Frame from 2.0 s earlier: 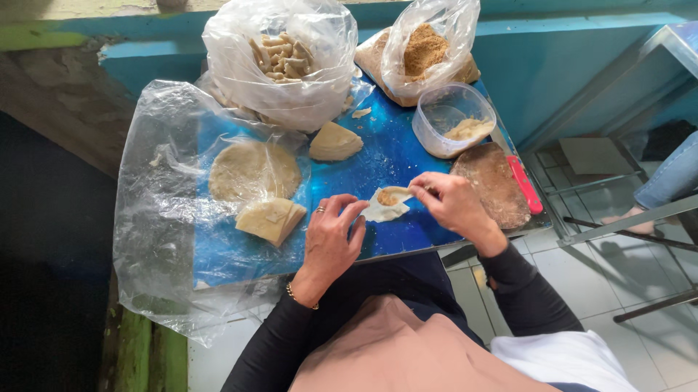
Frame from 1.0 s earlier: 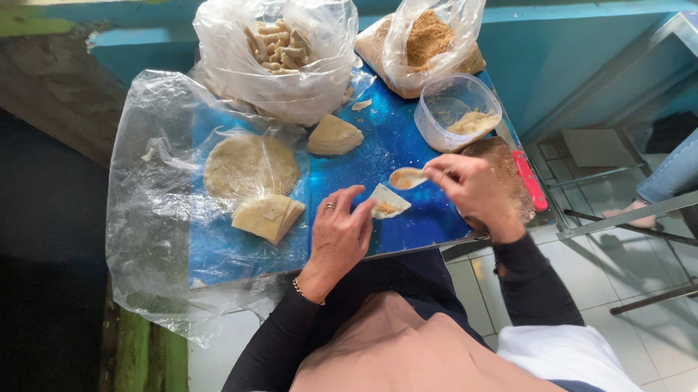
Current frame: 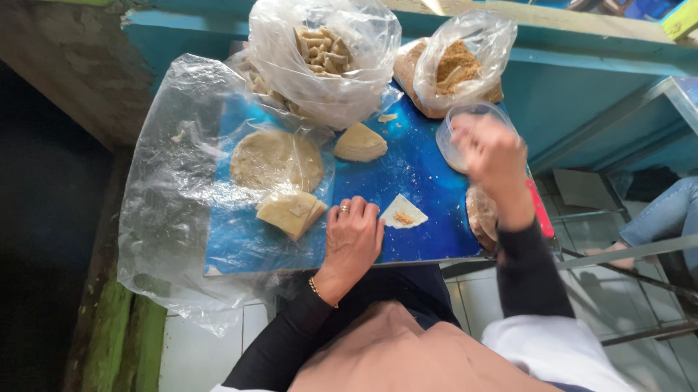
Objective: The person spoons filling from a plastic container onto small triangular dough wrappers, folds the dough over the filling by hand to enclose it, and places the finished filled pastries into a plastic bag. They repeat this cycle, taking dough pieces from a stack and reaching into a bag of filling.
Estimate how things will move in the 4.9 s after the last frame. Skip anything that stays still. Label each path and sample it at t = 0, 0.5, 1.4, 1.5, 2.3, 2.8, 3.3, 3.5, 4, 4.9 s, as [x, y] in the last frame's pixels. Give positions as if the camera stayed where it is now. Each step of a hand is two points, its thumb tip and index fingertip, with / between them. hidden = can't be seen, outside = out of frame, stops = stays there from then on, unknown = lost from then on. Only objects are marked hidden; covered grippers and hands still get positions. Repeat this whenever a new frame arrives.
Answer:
triangular dough wrapper with filling: [404, 215] [393, 211] [394, 211] [393, 212] [387, 200] [389, 197] [392, 196] [396, 197] [392, 197] [403, 194]
left hand: [382, 222]/[373, 217] [367, 214]/[361, 212] [376, 226]/[376, 214] [375, 226]/[375, 219] [377, 198]/[373, 195] [376, 202]/[373, 201] [379, 197]/[377, 195] [378, 198]/[379, 195] [373, 202]/[381, 199] [391, 194]/[385, 198]
right hand: [459, 136]/[457, 130] [400, 214]/[406, 210] [390, 225]/[393, 212] [389, 230]/[388, 216] [385, 205]/[386, 200] [381, 197]/[385, 192] [384, 195]/[388, 192] [387, 200]/[391, 191] [398, 211]/[390, 191] [395, 209]/[397, 191]

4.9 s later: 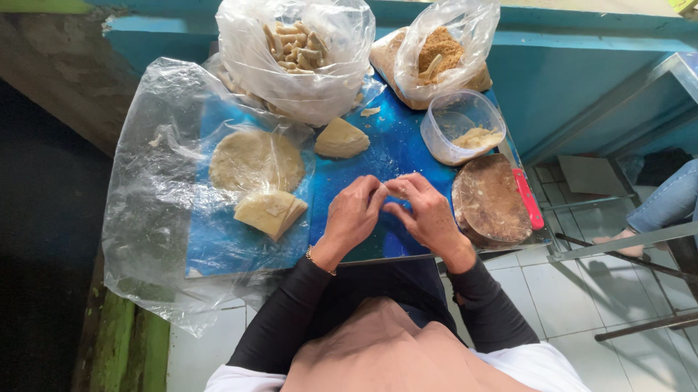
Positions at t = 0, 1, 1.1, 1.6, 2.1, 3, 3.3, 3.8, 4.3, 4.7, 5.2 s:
small pale spoon: [431, 69] [431, 69] [431, 69] [431, 69] [431, 69] [431, 69] [431, 69] [431, 69] [431, 69] [437, 74] [449, 65]
plain triangular dough wrapper: hidden [339, 137] [338, 136] [366, 108] [392, 212] [395, 222] stops
left hand: [384, 188]/[379, 192] [382, 181]/[376, 183] [376, 181]/[370, 171] [345, 166]/[345, 135] [370, 229]/[378, 216] [374, 239]/[374, 233] [373, 239]/[374, 232] [375, 238]/[375, 231] [377, 242]/[377, 235] [383, 250]/[380, 245] [380, 244]/[379, 239]
right hand: [388, 203]/[389, 185] [346, 137]/[344, 133] [345, 133]/[346, 131] [374, 96]/[372, 98] [401, 233]/[388, 217] [465, 156]/[467, 143] [422, 208]/[399, 197] [419, 205]/[397, 194] [451, 145]/[446, 129] [440, 59]/[442, 59] [473, 51]/[470, 55]

